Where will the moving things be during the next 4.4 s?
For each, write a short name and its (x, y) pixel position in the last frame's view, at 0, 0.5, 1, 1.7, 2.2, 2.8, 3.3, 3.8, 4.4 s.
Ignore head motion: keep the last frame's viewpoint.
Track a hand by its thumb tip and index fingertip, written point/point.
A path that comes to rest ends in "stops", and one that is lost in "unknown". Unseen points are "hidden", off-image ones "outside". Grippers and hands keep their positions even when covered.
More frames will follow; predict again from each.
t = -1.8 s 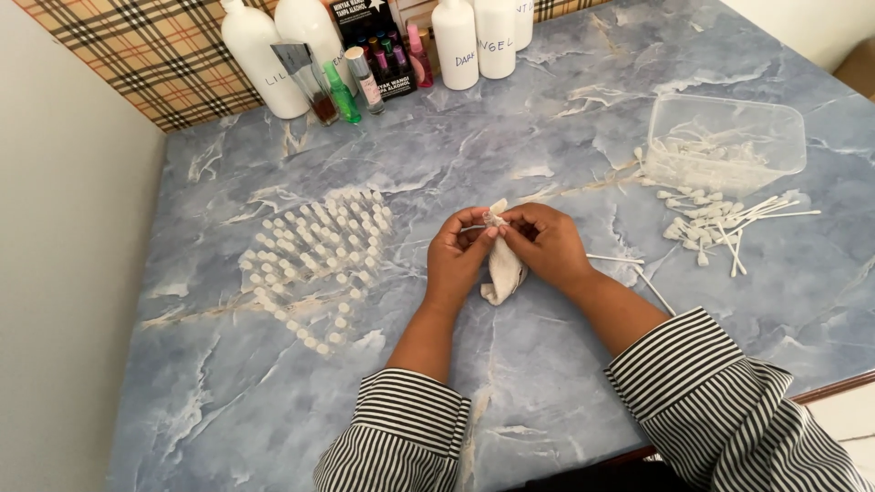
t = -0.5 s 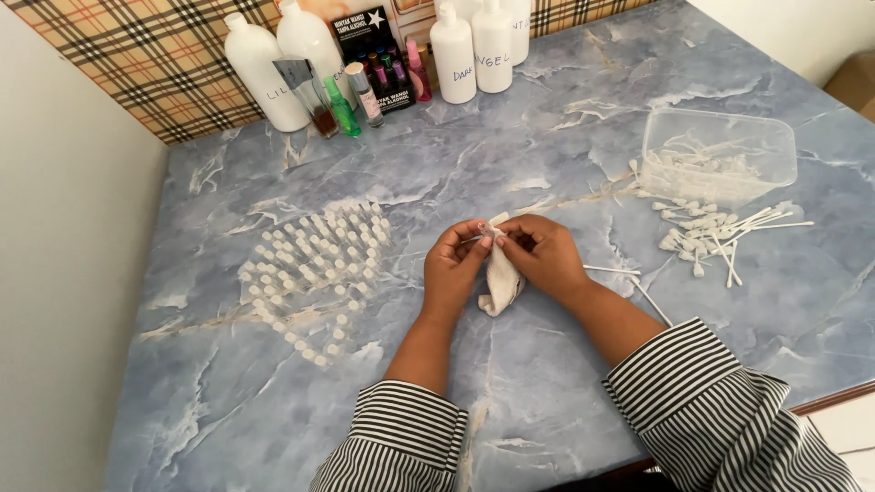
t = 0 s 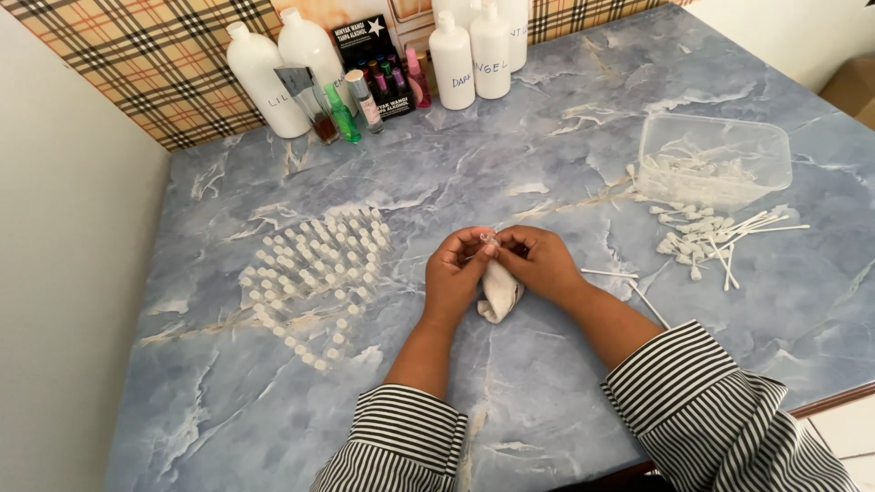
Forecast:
white cloth: (499, 290) (500, 284) (500, 283) (505, 276) (505, 271) (503, 275) (504, 271) (503, 273) (507, 330)
right hand: (491, 250)/(490, 241) (500, 242)/(498, 235) (499, 244)/(498, 237) (504, 232)/(502, 226) (500, 233)/(499, 227) (499, 240)/(496, 236) (503, 233)/(501, 229) (500, 241)/(498, 234) (482, 312)/(479, 302)

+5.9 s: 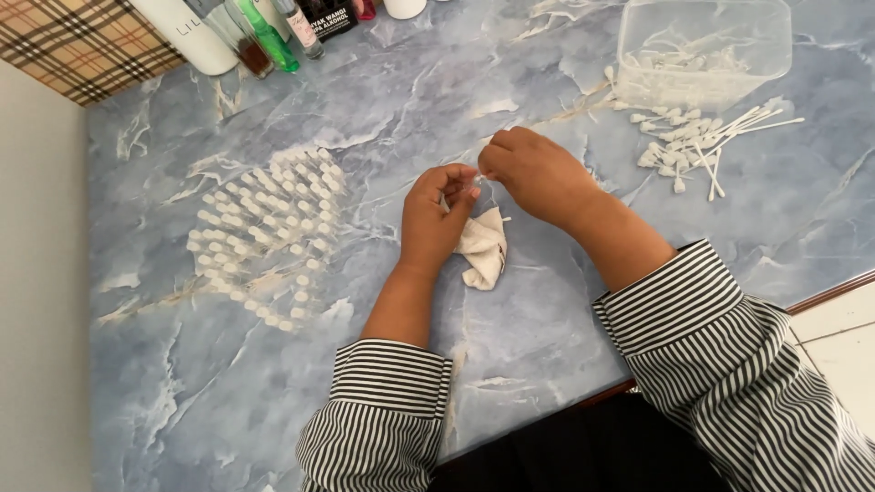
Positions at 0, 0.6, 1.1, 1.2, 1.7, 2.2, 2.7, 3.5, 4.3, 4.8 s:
small clear glass vial: (462, 187) (445, 186) stops
white cotton swab: (481, 176) (470, 172) (470, 178) (467, 175) (468, 180) (466, 177) (467, 176) (464, 175) (464, 171) (481, 167)
left hand: (479, 190)/(473, 172) (468, 184)/(459, 164) (468, 184)/(458, 166) (466, 182)/(456, 165) (468, 184)/(459, 168) (462, 183)/(452, 160) (466, 184)/(461, 168) (460, 182)/(456, 169) stops

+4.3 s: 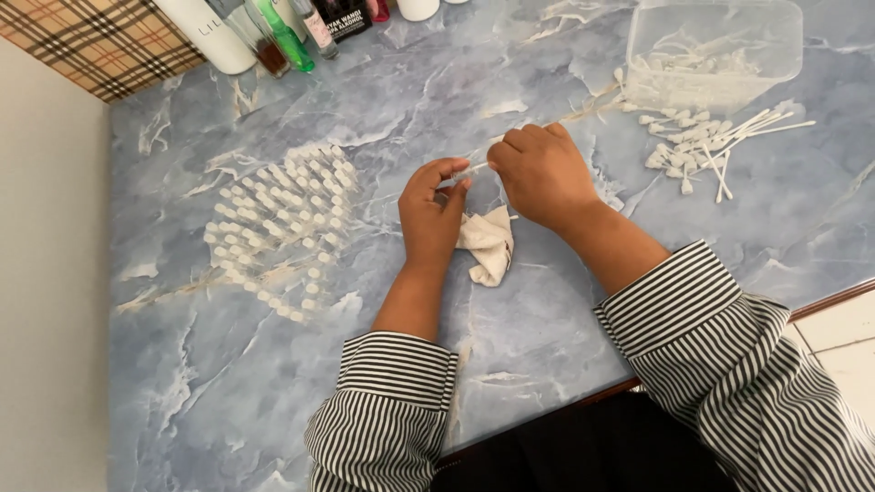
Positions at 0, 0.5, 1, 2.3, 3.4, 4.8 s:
small clear glass vial: (453, 176) (454, 180) (462, 181) (472, 178) hidden hidden
white cotton swab: (476, 167) (493, 163) (513, 163) hidden hidden (505, 198)
left hand: (469, 179)/(466, 164) (470, 181)/(463, 164) (477, 185)/(470, 165) (474, 187)/(468, 163) (476, 220)/(441, 164) (608, 157)/(612, 116)
right hand: (493, 160)/(504, 163) (500, 157)/(508, 167) (528, 157)/(536, 164) (492, 201)/(490, 186) (499, 223)/(495, 220) (645, 105)/(635, 107)

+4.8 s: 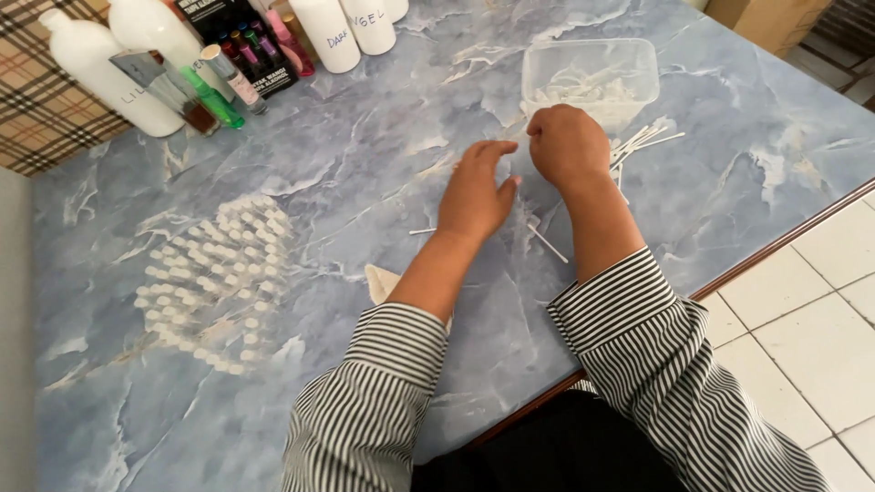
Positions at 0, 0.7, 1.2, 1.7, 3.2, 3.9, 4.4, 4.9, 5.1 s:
white cloth: (384, 284) (384, 284) (384, 284) (384, 284) (384, 284) (384, 284) (384, 284) (408, 288) (393, 248)
white cotton swab: (425, 231) (425, 231) (425, 231) (425, 231) (392, 220) (382, 227) (415, 232) hidden hidden
small spray cap with thin tube: hidden hidden hidden (416, 172) (354, 227) (360, 231) (347, 232) (364, 228) (367, 230)
left hand: (518, 182)/(514, 146) (539, 160)/(547, 142) (507, 155)/(518, 137) (417, 183)/(414, 156) (349, 224)/(353, 218) (360, 229)/(363, 222) (354, 230)/(354, 220) (366, 230)/(361, 217) (367, 232)/(361, 217)
right hand: (545, 133)/(538, 135) (560, 141)/(552, 146) (522, 138)/(515, 134) (417, 166)/(417, 150) (408, 216)/(414, 213) (393, 223)/(407, 223) (430, 227)/(432, 223) (404, 273)/(393, 258) (394, 226)/(390, 208)

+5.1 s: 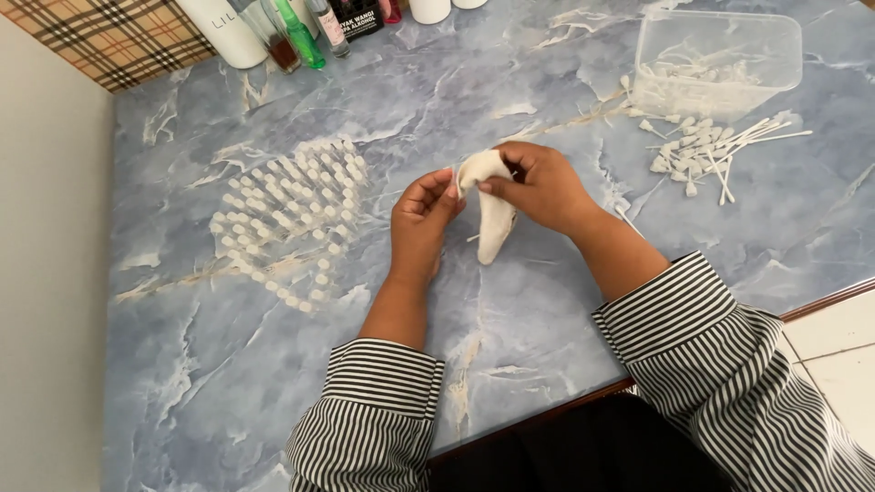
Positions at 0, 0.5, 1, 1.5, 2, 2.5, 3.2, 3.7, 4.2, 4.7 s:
white cloth: (492, 204) (495, 212) (498, 208) (521, 235) (502, 278) stops
small clear glass vial: hidden hidden hidden hidden hidden hidden (483, 183) (481, 180) (484, 173) (471, 166)
small spray cap with thin tube: (455, 184) (477, 198) (479, 197) (453, 185) (472, 189) (490, 158) (495, 168) (482, 167) (484, 159) (481, 157)
left hand: (456, 186)/(450, 170) (482, 203)/(446, 155) (477, 202)/(456, 154) (455, 187)/(457, 172) (475, 194)/(467, 183) (486, 194)/(477, 157) (486, 189)/(486, 172) (489, 186)/(486, 172) (486, 180)/(495, 172) (477, 178)/(464, 153)
right hand: (484, 185)/(481, 166) (486, 195)/(482, 176) (488, 191)/(483, 177) (500, 227)/(483, 210) (477, 193)/(475, 182) (507, 164)/(501, 154) (502, 166)/(496, 158) (491, 186)/(478, 163) (487, 185)/(477, 148) (490, 174)/(481, 144)

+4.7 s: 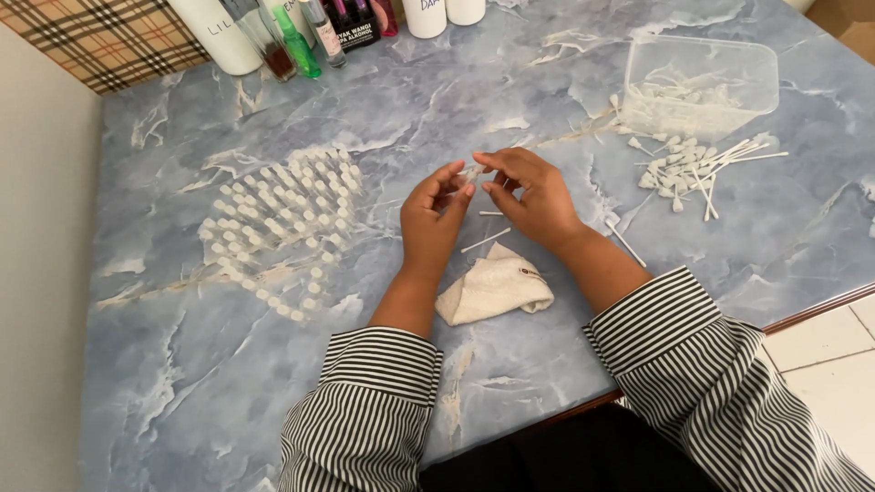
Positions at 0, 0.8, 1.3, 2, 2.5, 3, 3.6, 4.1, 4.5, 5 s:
small clear glass vial: (468, 176) (479, 172) (476, 174) (480, 180) (399, 190) (266, 233) hidden hidden hidden hidden
small spray cap with thin tube: (477, 168) (485, 165) (488, 170) (482, 176) (401, 185) hidden hidden hidden hidden hidden
left hand: (473, 188)/(461, 163) (472, 183)/(475, 173) (471, 185)/(470, 165) (487, 192)/(476, 169) (397, 207)/(384, 165) (268, 253)/(246, 221) (271, 261)/(251, 230) (267, 259)/(249, 228) (254, 250)/(239, 225) (348, 257)/(345, 234)
right hand: (486, 185)/(477, 155) (488, 178)/(485, 154) (486, 175)/(490, 168) (478, 184)/(480, 171) (396, 194)/(400, 181) (270, 241)/(260, 233) (276, 245)/(266, 238) (284, 244)/(270, 238) (274, 237)/(265, 234) (365, 242)/(367, 239)

